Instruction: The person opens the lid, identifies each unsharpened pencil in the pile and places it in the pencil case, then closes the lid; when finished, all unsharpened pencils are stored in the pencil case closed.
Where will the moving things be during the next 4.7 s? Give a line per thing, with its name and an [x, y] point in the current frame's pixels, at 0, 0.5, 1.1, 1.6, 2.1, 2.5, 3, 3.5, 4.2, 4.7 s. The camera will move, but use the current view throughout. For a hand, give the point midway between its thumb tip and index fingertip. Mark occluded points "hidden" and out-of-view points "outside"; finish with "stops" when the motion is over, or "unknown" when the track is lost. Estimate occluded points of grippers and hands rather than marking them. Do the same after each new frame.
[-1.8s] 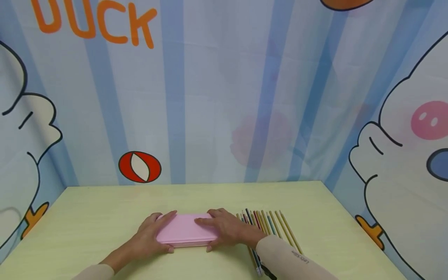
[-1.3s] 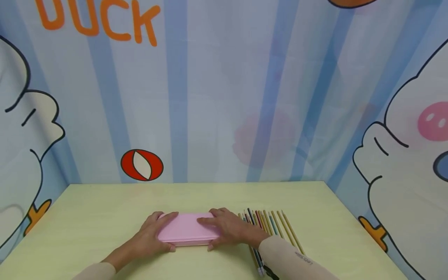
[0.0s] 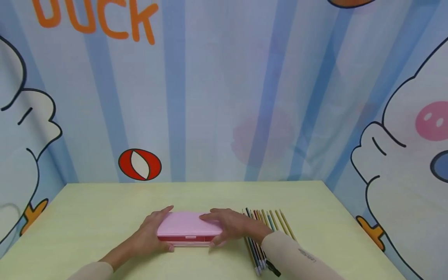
pink pencil case: [190, 229] [190, 230] [193, 228] [193, 225] [194, 224] [195, 223] [194, 220] stops
left hand: [178, 220] [176, 221] [173, 217] [171, 215] [172, 214] [172, 214] [170, 214] [169, 213] [173, 221] [174, 222]
right hand: [206, 223] [211, 221] [217, 209] [217, 190] [215, 202] [214, 200] [212, 196] [212, 193] [213, 188] [215, 188]

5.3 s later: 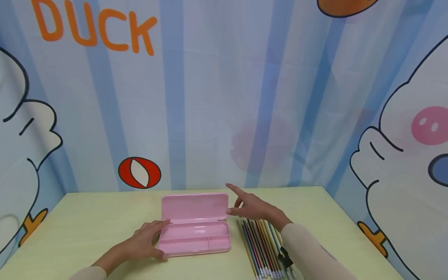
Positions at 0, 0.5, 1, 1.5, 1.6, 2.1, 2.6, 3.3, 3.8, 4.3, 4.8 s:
yellow unsharpened pencil: hidden hidden [291, 247] [291, 247] [291, 247] [291, 247] [291, 247] [291, 245] [291, 244] [290, 243] [290, 232]
right hand: [225, 193] [236, 195] [253, 199] [269, 212] [272, 215] [277, 223] [276, 226] [277, 224] [276, 221] [273, 220] [275, 210]

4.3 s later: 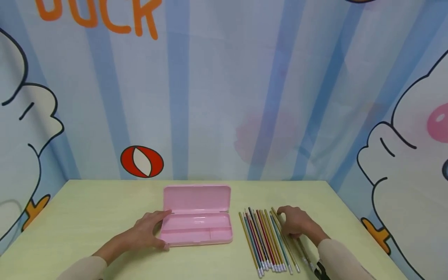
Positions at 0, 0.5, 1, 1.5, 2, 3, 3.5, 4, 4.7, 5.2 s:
yellow unsharpened pencil: [293, 237] [293, 227] [290, 221] [284, 217] [276, 220] [244, 220] [229, 218] [217, 216] [204, 219] [200, 225]
right hand: [276, 215] [278, 205] [277, 202] [273, 196] [261, 199] [230, 206] [219, 209] [211, 209] [200, 214] [200, 217]

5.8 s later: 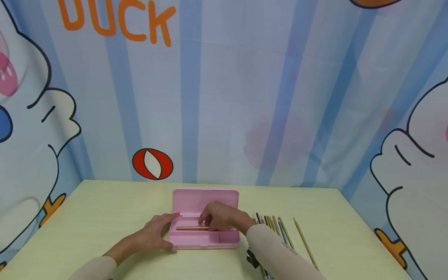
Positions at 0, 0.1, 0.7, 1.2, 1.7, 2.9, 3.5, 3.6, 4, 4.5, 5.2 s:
yellow unsharpened pencil: [294, 248] [294, 248] [294, 248] [294, 248] [294, 248] [294, 248] [297, 248] [297, 248] [296, 245] [294, 242] [294, 238]
right hand: [206, 221] [205, 221] [205, 218] [224, 210] [251, 209] [282, 227] [282, 228] [282, 228] [283, 226] [282, 224] [281, 218]

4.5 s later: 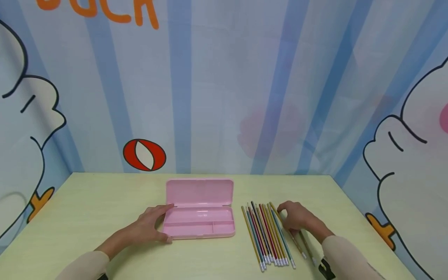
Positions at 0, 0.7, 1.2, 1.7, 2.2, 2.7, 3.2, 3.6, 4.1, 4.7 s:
yellow unsharpened pencil: [288, 230] [288, 226] [287, 225] [287, 222] [279, 221] [270, 219] [252, 218] [232, 214] [216, 213] [205, 215]
right hand: [276, 213] [275, 207] [273, 210] [272, 204] [265, 201] [256, 200] [239, 201] [220, 200] [206, 203] [199, 206]

